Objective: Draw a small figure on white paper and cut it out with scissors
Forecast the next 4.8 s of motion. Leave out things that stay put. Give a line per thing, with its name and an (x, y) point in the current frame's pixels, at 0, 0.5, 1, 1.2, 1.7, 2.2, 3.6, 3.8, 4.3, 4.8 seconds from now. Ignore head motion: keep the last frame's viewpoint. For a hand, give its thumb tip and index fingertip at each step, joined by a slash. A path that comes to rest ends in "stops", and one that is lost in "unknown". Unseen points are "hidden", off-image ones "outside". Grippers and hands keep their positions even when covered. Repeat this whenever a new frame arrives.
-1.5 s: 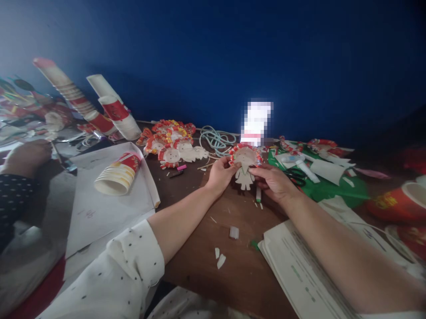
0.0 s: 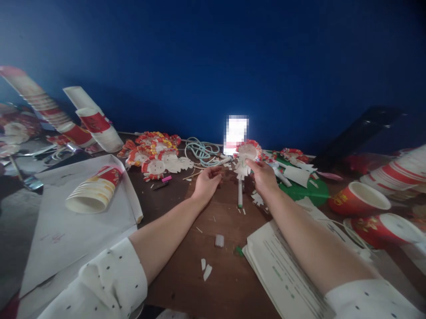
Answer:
round paper doll head with red fringe: (249, 152) (249, 152) (252, 147) (249, 148) (246, 151) (226, 163) (225, 162) (224, 163) (224, 163) (217, 160)
white paper doll body cutout: (242, 169) (242, 169) (244, 165) (241, 166) (238, 169) (225, 183) (225, 183) (225, 184) (224, 184) (220, 180)
left hand: (222, 175)/(221, 169) (224, 177)/(223, 171) (224, 178)/(224, 172) (225, 178)/(224, 172) (226, 177)/(225, 172) (224, 169)/(223, 169) (224, 168)/(222, 173) (225, 169)/(222, 173) (224, 169)/(220, 174) (220, 167)/(214, 171)
right hand: (246, 159)/(249, 164) (246, 159)/(249, 164) (248, 155)/(248, 156) (247, 157)/(245, 157) (242, 159)/(241, 159) (226, 171)/(225, 167) (226, 170)/(225, 168) (227, 170)/(225, 168) (226, 172)/(225, 170) (244, 171)/(239, 168)

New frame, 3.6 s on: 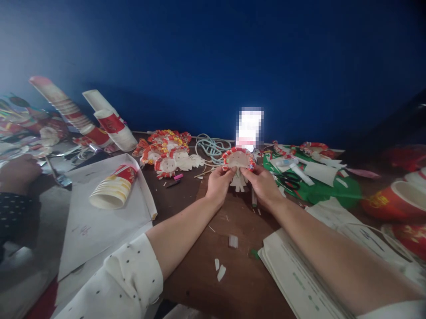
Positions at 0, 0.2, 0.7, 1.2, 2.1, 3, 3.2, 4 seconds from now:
round paper doll head with red fringe: (238, 159) (237, 161) (236, 161) (229, 158) (232, 159) (233, 160) (234, 161) (237, 160)
white glue tube: (302, 175) (302, 175) (302, 175) (302, 175) (305, 169) (268, 162) (265, 162) (264, 158)
left hand: (237, 167)/(234, 171) (238, 168)/(235, 172) (237, 168)/(233, 172) (232, 165)/(226, 170) (234, 166)/(227, 170) (234, 167)/(229, 172) (236, 168)/(231, 171) (239, 171)/(237, 171)
right hand: (240, 168)/(237, 166) (240, 169)/(238, 166) (239, 171)/(237, 168) (259, 169)/(253, 166) (296, 175)/(304, 176) (264, 164)/(268, 164) (261, 165)/(264, 164) (258, 160)/(260, 161)

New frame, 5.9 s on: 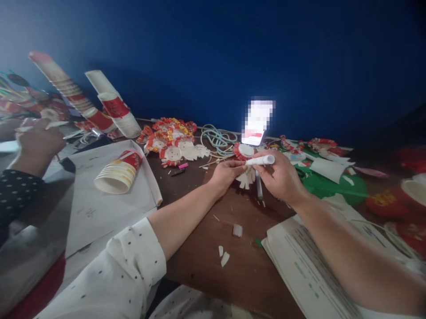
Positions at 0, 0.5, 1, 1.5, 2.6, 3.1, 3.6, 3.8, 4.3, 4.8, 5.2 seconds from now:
round paper doll head with red fringe: (246, 151) (246, 151) (246, 151) (246, 151) (246, 151) (246, 151) (246, 151) (246, 151) (245, 151) (245, 152) (247, 137)
white glue tube: (260, 160) (267, 158) (260, 161) (265, 157) (265, 157) (261, 159) (278, 163) (271, 170) (266, 174) stops
right hand: (255, 164)/(253, 159) (261, 160)/(259, 155) (254, 165)/(252, 161) (258, 161)/(257, 156) (259, 160)/(257, 156) (254, 165)/(252, 162) (271, 164)/(276, 163) (267, 172)/(272, 169) (256, 146)/(252, 147) (251, 150)/(246, 153) (254, 139)/(252, 138)

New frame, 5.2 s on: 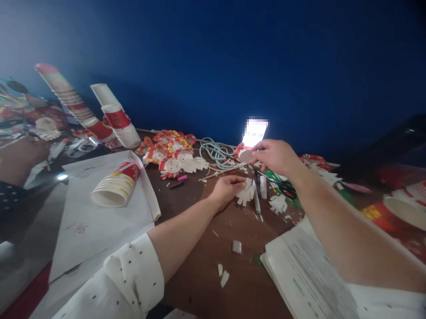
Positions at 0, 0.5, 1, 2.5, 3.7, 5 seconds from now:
round paper doll head with red fringe: (246, 154) (253, 163) (255, 163) (243, 169) (243, 168) (239, 167)
white paper doll body cutout: (245, 192) (245, 191) (244, 191) (242, 188) (242, 189) (237, 186)
left hand: (248, 184)/(246, 182) (248, 183)/(246, 181) (246, 182)/(245, 180) (246, 179)/(240, 177) (246, 179)/(241, 177) (241, 172)/(234, 177)
right hand: (252, 155)/(249, 154) (256, 164)/(258, 163) (255, 168)/(259, 166) (244, 174)/(249, 171) (245, 174)/(246, 171) (243, 172)/(241, 171)

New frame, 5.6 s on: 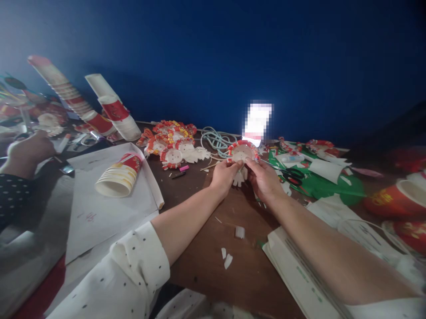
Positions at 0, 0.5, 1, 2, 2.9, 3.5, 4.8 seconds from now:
round paper doll head with red fringe: (242, 153) (246, 154) (244, 155) (246, 153) (247, 154) (253, 152) (247, 157)

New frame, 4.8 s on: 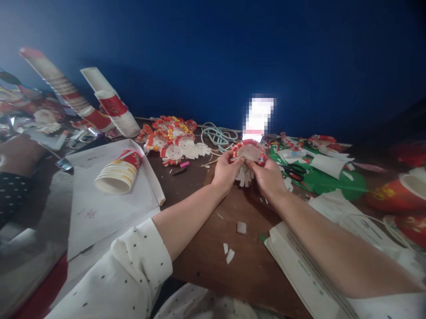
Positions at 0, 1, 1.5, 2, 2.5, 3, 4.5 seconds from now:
round paper doll head with red fringe: (249, 152) (248, 151) (242, 151) (243, 152) (230, 150) (198, 146) (169, 148)
white paper doll body cutout: (245, 175) (245, 174) (241, 172) (241, 173) (232, 171) (207, 164) (189, 153)
left hand: (246, 156)/(241, 153) (248, 159)/(241, 155) (240, 155)/(235, 153) (244, 157)/(238, 154) (231, 154)/(225, 154) (200, 151)/(193, 151) (177, 150)/(170, 150)
right hand: (244, 157)/(245, 153) (246, 157)/(248, 154) (255, 148)/(248, 150) (258, 149)/(248, 150) (258, 149)/(253, 151) (251, 150)/(247, 154) (236, 168)/(233, 168)

